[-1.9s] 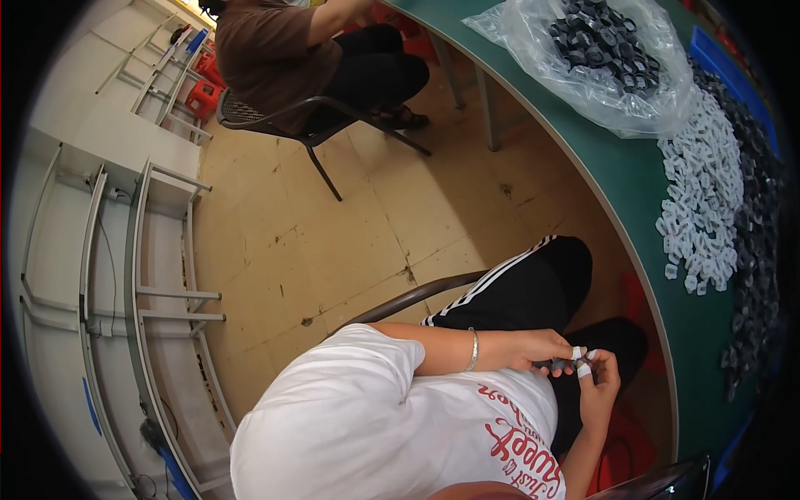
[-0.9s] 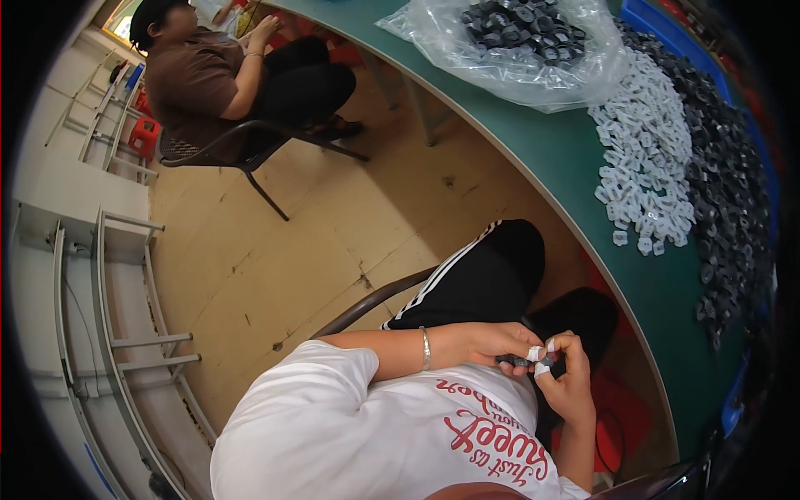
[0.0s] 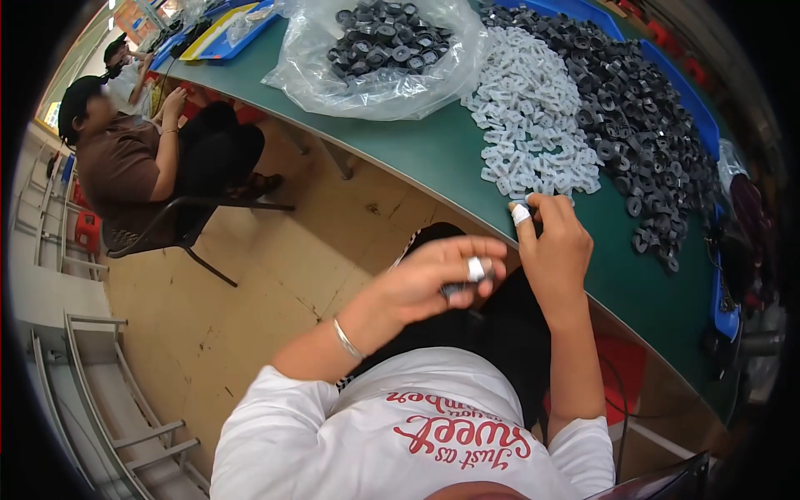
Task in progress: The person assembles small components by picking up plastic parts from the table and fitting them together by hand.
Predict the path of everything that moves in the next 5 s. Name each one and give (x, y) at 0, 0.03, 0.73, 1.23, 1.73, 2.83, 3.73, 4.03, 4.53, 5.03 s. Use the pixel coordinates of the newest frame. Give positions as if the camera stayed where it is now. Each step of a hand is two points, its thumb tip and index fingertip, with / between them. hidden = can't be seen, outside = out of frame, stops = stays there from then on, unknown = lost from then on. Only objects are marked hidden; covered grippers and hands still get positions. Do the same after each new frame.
bunch of dark gray plastic caps: (464, 284) (468, 293) (470, 301) (475, 306) (484, 307) (474, 317) (469, 325) (466, 325) (476, 316) (481, 318)
small white plastic insert: (518, 204) (519, 204) (505, 285) (494, 300) (495, 301) (488, 304) (486, 308) (483, 310) hidden hidden
left hand: (483, 263)/(500, 251) (482, 269)/(499, 262) (475, 282)/(486, 276) (480, 303)/(485, 290) (481, 304)/(485, 297) (475, 299)/(485, 294) (474, 306)/(481, 301) (472, 307)/(480, 302) (477, 311)/(479, 305) (481, 316)/(486, 310)
right hand: (524, 213)/(536, 203) (524, 213)/(536, 204) (508, 292)/(511, 277) (501, 305)/(500, 292) (499, 308)/(502, 297) (495, 314)/(494, 305) (492, 313)/(497, 305) (492, 315)/(497, 304) (485, 328)/(483, 309) (488, 330)/(488, 312)

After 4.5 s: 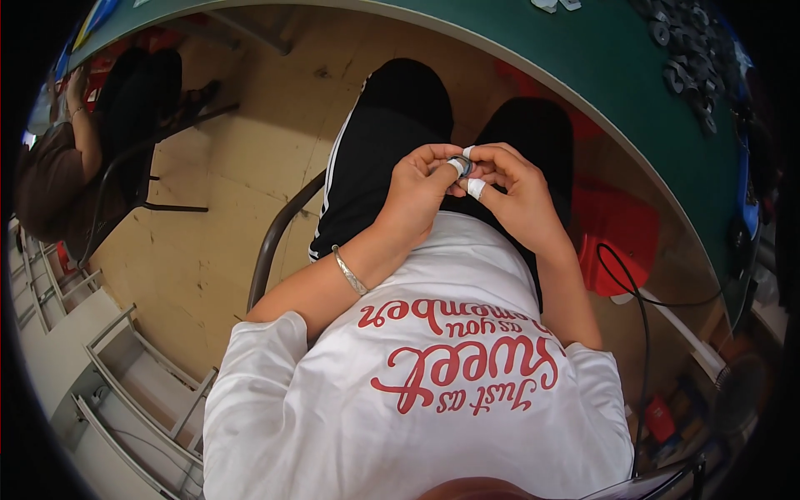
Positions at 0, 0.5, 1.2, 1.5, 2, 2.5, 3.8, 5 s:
bunch of dark gray plastic caps: (461, 169) (467, 170) (461, 180) (442, 177) (435, 182) (444, 186) hidden (458, 176)
left hand: (461, 162)/(463, 153) (468, 168)/(473, 159) (463, 150)/(473, 176) (450, 142)/(459, 164) (445, 142)/(453, 174) (456, 155)/(473, 173) unknown
right hand: (475, 184)/(469, 158) (480, 186)/(476, 161) (483, 164)/(484, 156) (461, 158)/(456, 147) (457, 167)/(455, 151) (459, 175)/(455, 146) (559, 67)/(570, 37) (597, 21)/(602, 12)

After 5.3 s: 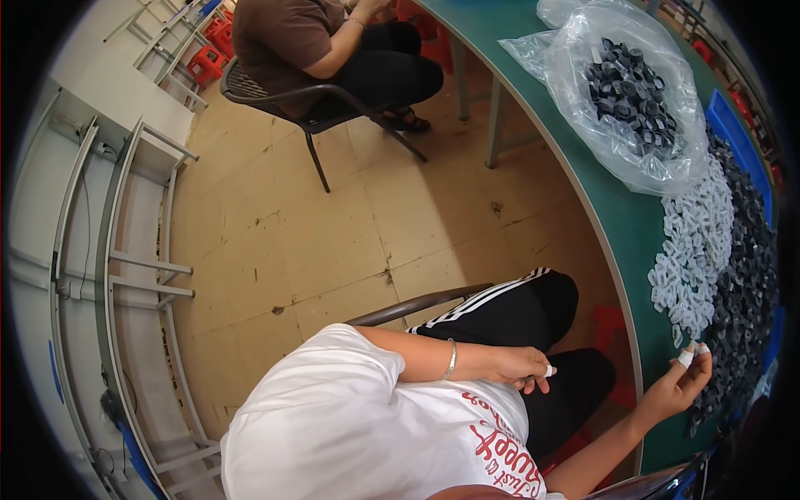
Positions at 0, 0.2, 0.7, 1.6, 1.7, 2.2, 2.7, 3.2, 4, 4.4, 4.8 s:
bunch of dark gray plastic caps: (544, 369) (547, 367) (556, 360) (555, 367) (555, 367) (557, 363) (546, 363) (541, 368) (535, 382) (556, 384) (557, 384)
small white plastic insert: (694, 349) (676, 367) (588, 358) (565, 370) (564, 368) (560, 364) hidden hidden hidden hidden hidden
left hand: (551, 375)/(549, 381) (554, 370)/(547, 382) (558, 352)/(565, 359) (559, 359)/(564, 360) (559, 360)/(566, 359) (556, 364)/(563, 360) (548, 368)/(552, 365) (544, 374)/(549, 370) (547, 376)/(546, 383) (546, 393)/(565, 379) (548, 391)/(566, 380)
right hand: (690, 354)/(700, 347) (672, 371)/(687, 362) (581, 370)/(597, 356) (566, 376)/(570, 369) (566, 374)/(570, 368) (560, 371)/(566, 365) (556, 374)/(558, 366) (552, 379)/(553, 373) (554, 385)/(567, 371) (568, 389)/(576, 373) (566, 389)/(572, 375)

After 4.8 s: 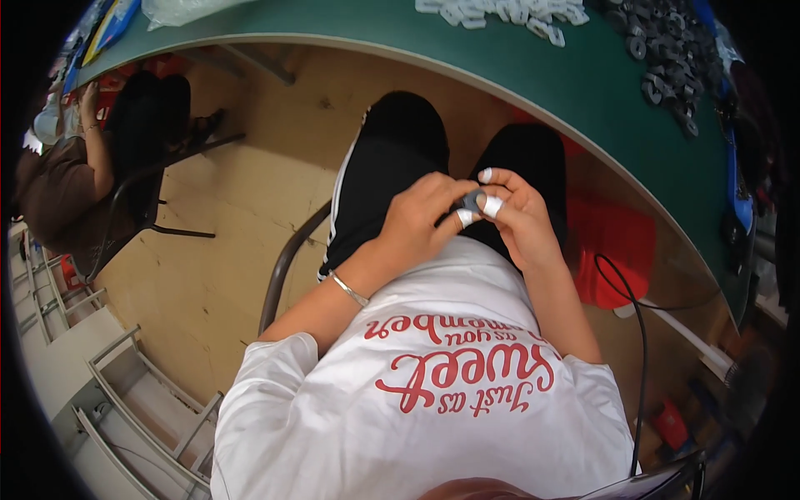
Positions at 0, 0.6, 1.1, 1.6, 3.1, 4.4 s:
bunch of dark gray plastic caps: (471, 201) (455, 184) (442, 169) (455, 183) (452, 191) (467, 203)
small white plastic insert: hidden hidden (574, 60) (469, 186) (454, 191) hidden
left hand: (470, 216)/(475, 190) outside (449, 176)/(457, 154) (453, 187)/(464, 168) (450, 190)/(450, 177) (462, 214)/(465, 171)
right hand: (486, 197)/(483, 177) (586, 50)/(588, 36) (577, 75)/(579, 54) (482, 193)/(476, 179) (474, 198)/(468, 189) (483, 189)/(476, 183)

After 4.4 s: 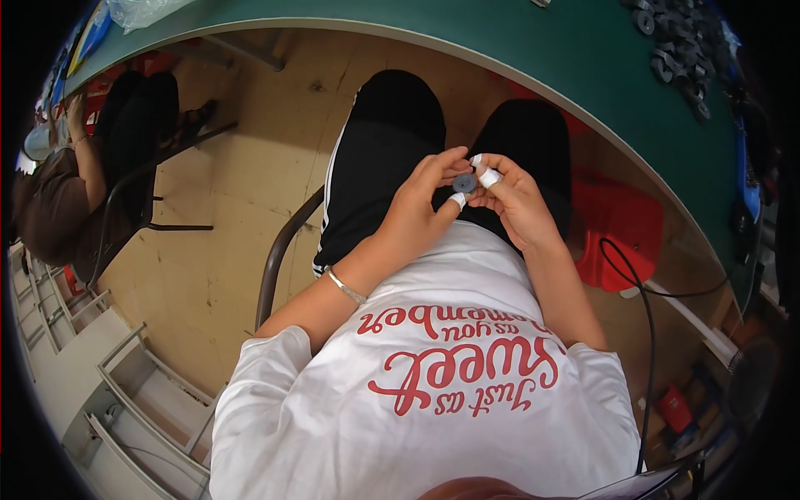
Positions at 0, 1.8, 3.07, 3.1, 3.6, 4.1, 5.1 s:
bunch of dark gray plastic caps: hidden hidden (619, 62) (615, 67) (493, 160) (467, 167) (471, 162)
small white plastic insert: hidden hidden hidden hidden outside (488, 157) (476, 153)
right hand: (480, 168)/(473, 162) (673, 118)/(687, 108) (661, 83)/(677, 67) (661, 76)/(677, 60) (557, 5)/outside (502, 167)/(502, 151) (489, 156)/(490, 153)

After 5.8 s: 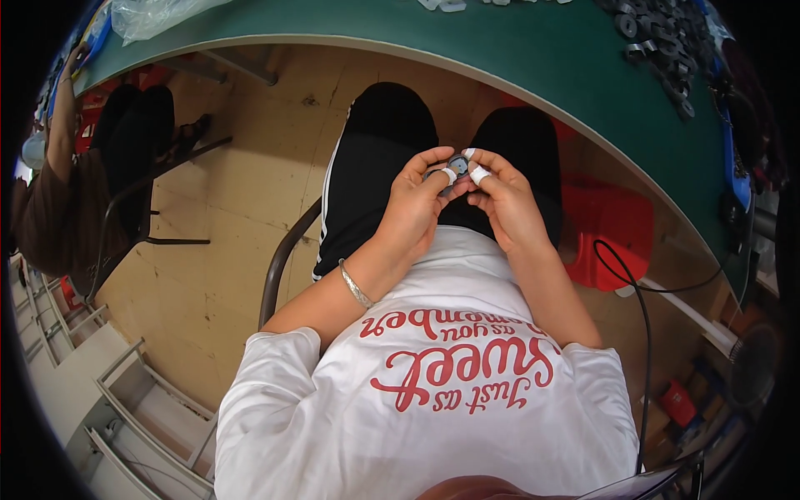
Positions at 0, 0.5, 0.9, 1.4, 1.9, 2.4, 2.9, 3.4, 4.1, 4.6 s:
bunch of dark gray plastic caps: (456, 169) (456, 181) (456, 187) (458, 192) (447, 211) (466, 196) (475, 186) (353, 1) (441, 193) (456, 193)
small white plastic insert: hidden hidden hidden hidden hidden hidden hidden hidden (577, 66) (483, 171)
left hand: (449, 172)/(454, 154) (455, 179)/(460, 168) (456, 185)/(462, 175) (456, 182)/(463, 172) (469, 192)/(473, 191) (470, 207)/(473, 181) (464, 183)/(471, 152) outside (444, 173)/(461, 171) (452, 179)/(469, 169)
right hand: (471, 172)/(467, 156) (473, 183)/(466, 170) (472, 187)/(465, 177) (476, 186)/(469, 176) (474, 193)/(473, 178) (485, 184)/(484, 173) (489, 191)/(494, 157) (567, 21)/outside (568, 80)/(572, 53) (484, 177)/(471, 162)

